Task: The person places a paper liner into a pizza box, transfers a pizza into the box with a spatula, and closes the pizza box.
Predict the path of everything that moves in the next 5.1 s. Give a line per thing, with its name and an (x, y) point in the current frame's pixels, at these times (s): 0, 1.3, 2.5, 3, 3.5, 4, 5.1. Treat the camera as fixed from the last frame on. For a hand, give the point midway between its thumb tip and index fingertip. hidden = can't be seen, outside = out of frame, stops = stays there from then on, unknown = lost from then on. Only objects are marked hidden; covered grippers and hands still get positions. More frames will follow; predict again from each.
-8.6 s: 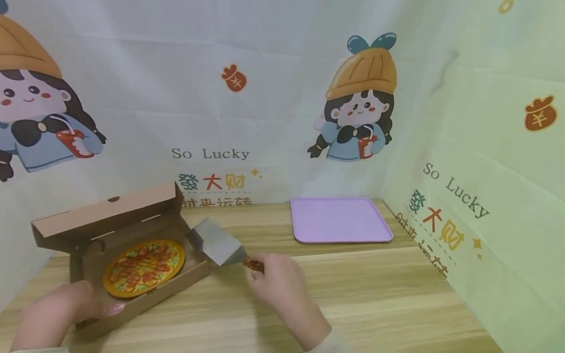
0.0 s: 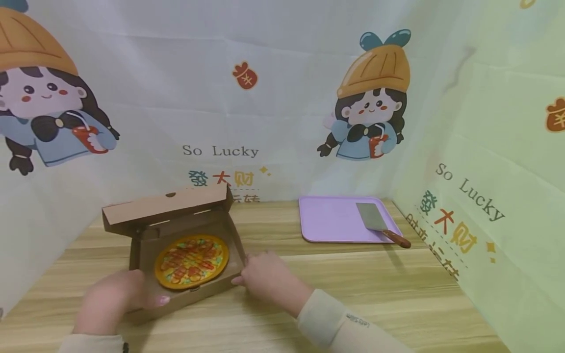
cardboard pizza box: (183, 253) (219, 254) (245, 255) (252, 255) stops
round toy pizza: (192, 262) (223, 263) (248, 265) (255, 265) (259, 266) stops
left hand: (164, 286) (187, 286) (211, 286) (219, 286) (221, 288) (219, 282) (204, 202)
right hand: (240, 274) (268, 282) (294, 286) (300, 289) (301, 290) (302, 272) (297, 202)

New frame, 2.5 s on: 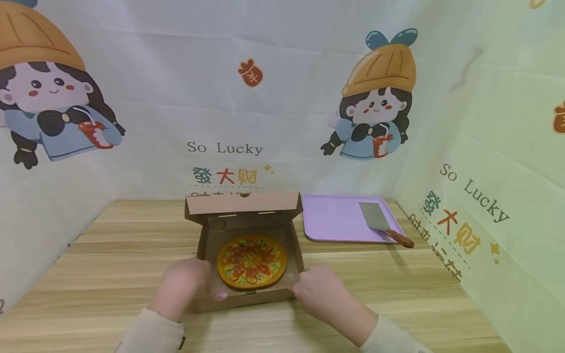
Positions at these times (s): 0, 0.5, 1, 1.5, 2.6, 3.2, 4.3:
cardboard pizza box: (248, 252) (255, 252) (260, 252) (260, 253) (259, 253) (259, 258) (260, 258)
round toy pizza: (252, 262) (258, 262) (263, 263) stops
left hand: (214, 282) (222, 282) (224, 284) (223, 279) (208, 199) (210, 213) (212, 240)
right hand: (296, 284) (303, 286) (303, 287) (305, 270) (300, 200) (301, 212) (303, 237)

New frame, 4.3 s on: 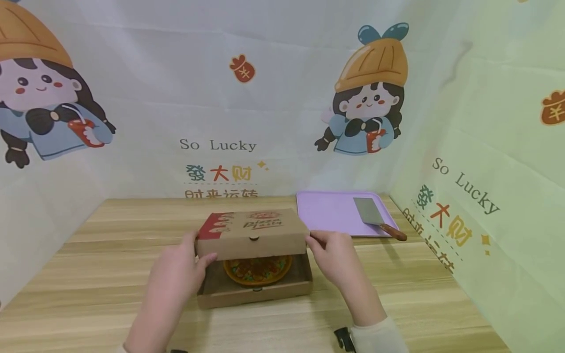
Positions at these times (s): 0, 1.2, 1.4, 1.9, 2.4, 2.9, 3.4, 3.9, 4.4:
left hand: (206, 238) (212, 271) (213, 273) (216, 264) (224, 270) unknown
right hand: (297, 233) (294, 256) (292, 259) (290, 260) (282, 272) (282, 275) (282, 277) (282, 281) unknown

